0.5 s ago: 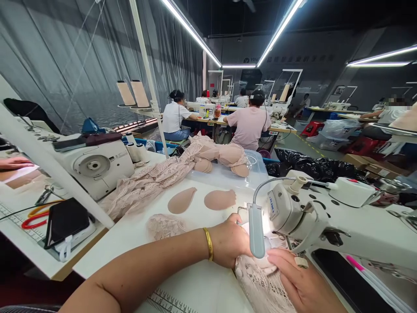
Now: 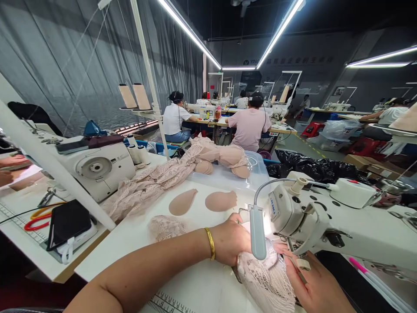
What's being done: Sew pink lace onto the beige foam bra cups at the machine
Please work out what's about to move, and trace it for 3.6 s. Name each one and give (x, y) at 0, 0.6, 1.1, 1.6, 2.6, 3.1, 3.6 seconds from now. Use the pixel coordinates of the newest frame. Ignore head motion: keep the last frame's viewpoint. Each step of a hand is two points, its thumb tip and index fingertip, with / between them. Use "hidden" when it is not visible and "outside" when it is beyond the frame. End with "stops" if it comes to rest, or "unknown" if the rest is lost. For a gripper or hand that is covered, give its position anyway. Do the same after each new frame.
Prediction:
pink lace bra cup piece: (264, 270) (262, 246) (262, 256) (263, 256) (263, 244) (262, 244) (260, 242)
left hand: (243, 256)/(243, 256) (249, 277)/(240, 257) (237, 274)/(241, 265) (240, 255)/(246, 261) (240, 245)/(244, 249) stops
right hand: (287, 260)/(278, 252) (270, 268)/(260, 259) (282, 278)/(273, 274) (276, 265)/(264, 251) (282, 262)/(278, 257) (286, 261)/(278, 253) (284, 262)/(284, 264)

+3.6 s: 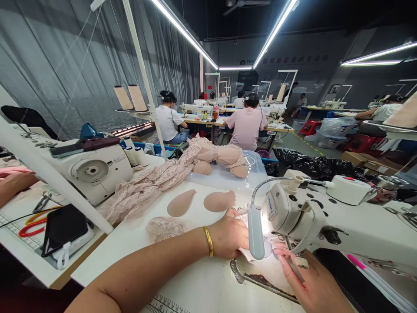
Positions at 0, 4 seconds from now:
pink lace bra cup piece: (258, 242) (239, 213)
pink lace bra cup piece: (167, 229) (209, 306)
left hand: (240, 248)/(246, 251) (202, 262)/(207, 256)
right hand: (283, 261)/(283, 263) (243, 299)/(241, 291)

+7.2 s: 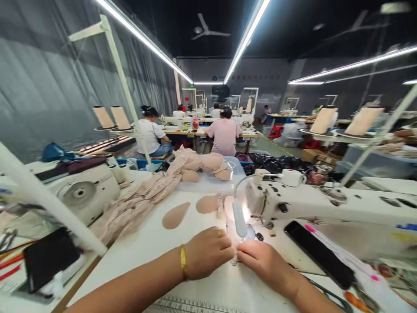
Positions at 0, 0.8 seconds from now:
left hand: (222, 258)/(223, 260) (234, 256)/(229, 252)

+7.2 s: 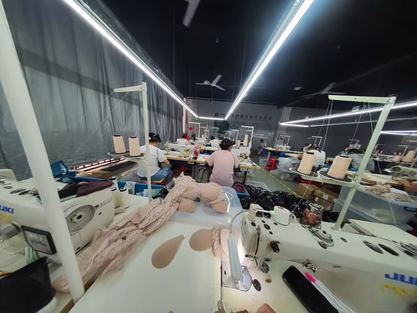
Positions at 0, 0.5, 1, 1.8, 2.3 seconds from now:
pink lace bra cup piece: hidden outside outside outside (247, 312)
left hand: (230, 288)/(236, 286) outside outside outside (231, 302)/(226, 305)

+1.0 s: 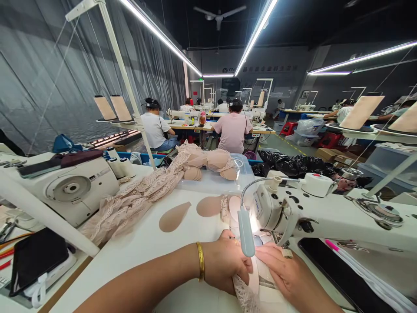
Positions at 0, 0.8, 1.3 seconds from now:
pink lace bra cup piece: (248, 283) (249, 280) (254, 275)
left hand: (244, 293)/(239, 288) (241, 284)/(237, 282) (237, 264)/(232, 267)
right hand: (270, 261)/(251, 254) (272, 260)/(253, 253) (273, 268)/(257, 265)

